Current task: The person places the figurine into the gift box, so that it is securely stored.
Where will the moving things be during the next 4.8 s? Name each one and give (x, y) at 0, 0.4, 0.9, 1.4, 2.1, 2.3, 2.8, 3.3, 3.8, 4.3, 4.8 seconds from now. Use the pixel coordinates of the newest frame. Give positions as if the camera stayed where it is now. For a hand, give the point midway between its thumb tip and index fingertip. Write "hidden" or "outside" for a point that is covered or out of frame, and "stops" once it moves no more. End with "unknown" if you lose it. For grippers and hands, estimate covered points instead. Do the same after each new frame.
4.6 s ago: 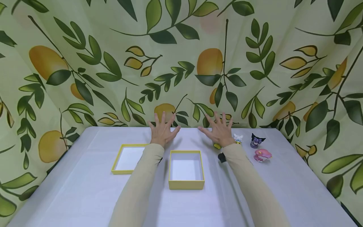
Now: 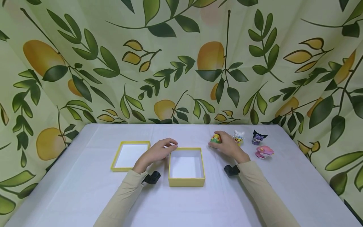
left hand: (178, 147) (178, 150) (177, 152) (176, 154) stops
right hand: (215, 138) (215, 138) (215, 139) (214, 142) (212, 144) (213, 144) (213, 144) (215, 143) (215, 144) (212, 144) (208, 143)

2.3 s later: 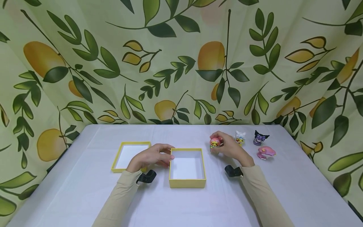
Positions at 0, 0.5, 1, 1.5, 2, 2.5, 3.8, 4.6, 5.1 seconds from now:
pink-headed figurine with green base: (216, 144) (216, 144) (216, 144) (216, 144) (214, 144) (211, 142) (196, 146) (189, 153) (185, 156)
right hand: (214, 145) (214, 145) (216, 143) (216, 145) (213, 145) (209, 143) (195, 148) (187, 155) (184, 159)

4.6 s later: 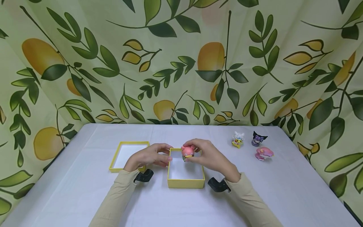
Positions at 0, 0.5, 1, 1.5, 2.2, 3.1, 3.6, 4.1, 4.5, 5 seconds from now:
pink-headed figurine with green base: (188, 153) (185, 156) (183, 157) (183, 158) (181, 160) (183, 161) (180, 161) stops
right hand: (186, 155) (183, 158) (182, 159) (181, 160) (180, 163) (183, 162) stops

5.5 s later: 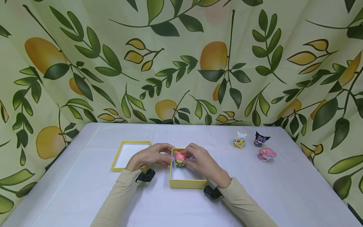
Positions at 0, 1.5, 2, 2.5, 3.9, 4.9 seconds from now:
right hand: (183, 161) (182, 158) (182, 158) (182, 158) (194, 147) (219, 132)

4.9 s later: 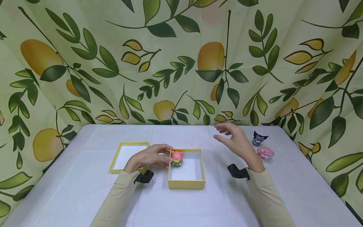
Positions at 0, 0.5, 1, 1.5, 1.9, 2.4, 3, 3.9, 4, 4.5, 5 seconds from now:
white figurine with yellow base: (237, 140) (237, 140) (237, 140) (237, 140) (237, 140) (238, 139) (238, 139) (236, 140) (235, 140) (232, 139) (228, 137)
right hand: (217, 132) (227, 131) (233, 132) (236, 134) (237, 135) (238, 136) (239, 137) (237, 139) (236, 139) (233, 138) (228, 137)

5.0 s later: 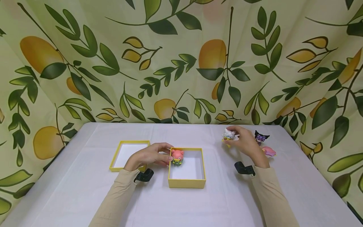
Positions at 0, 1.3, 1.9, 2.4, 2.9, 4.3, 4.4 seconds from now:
white figurine with yellow base: (229, 137) (219, 136) (213, 137) (208, 139) (203, 140) (192, 150) (192, 151)
right hand: (229, 136) (218, 136) (212, 138) (207, 141) (202, 143) (191, 153) (191, 154)

